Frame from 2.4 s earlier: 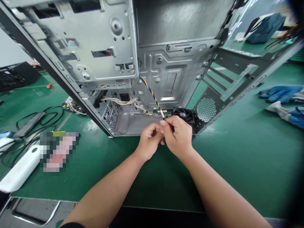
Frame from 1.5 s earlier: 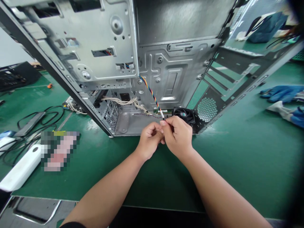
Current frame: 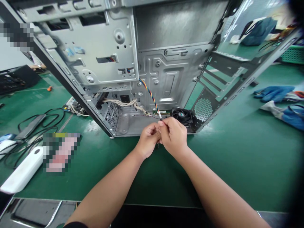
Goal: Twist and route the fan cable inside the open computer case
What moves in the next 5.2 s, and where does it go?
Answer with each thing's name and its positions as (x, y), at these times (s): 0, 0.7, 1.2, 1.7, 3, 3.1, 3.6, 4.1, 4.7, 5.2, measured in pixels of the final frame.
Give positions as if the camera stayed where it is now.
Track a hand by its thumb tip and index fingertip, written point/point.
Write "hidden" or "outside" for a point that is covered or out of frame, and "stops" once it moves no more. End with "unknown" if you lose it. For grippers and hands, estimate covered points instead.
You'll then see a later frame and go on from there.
left hand: (165, 129)/(161, 133) (163, 127)/(161, 131) (160, 127)/(159, 133) (158, 128)/(157, 134) (165, 128)/(159, 134) (164, 129)/(159, 135) (160, 129)/(160, 136) (161, 129)/(160, 135) (160, 129)/(158, 136) (162, 132)/(157, 135)

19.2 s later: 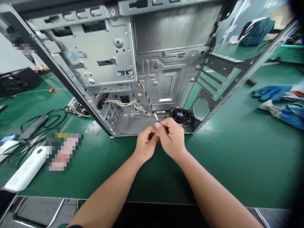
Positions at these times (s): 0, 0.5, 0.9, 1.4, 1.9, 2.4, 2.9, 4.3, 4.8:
left hand: (162, 133)/(158, 138) (160, 134)/(158, 138) (161, 132)/(157, 138) (160, 132)/(156, 135) (160, 132)/(156, 136) (162, 134)/(155, 138) (162, 134)/(155, 136) (161, 132)/(159, 136) (156, 130)/(154, 139)
right hand: (158, 124)/(160, 131) (158, 124)/(160, 132) (158, 124)/(160, 131) (157, 125)/(159, 131) (157, 125)/(159, 131) (157, 125)/(159, 132) (157, 125)/(159, 131) (154, 125)/(155, 131) (151, 125)/(155, 132)

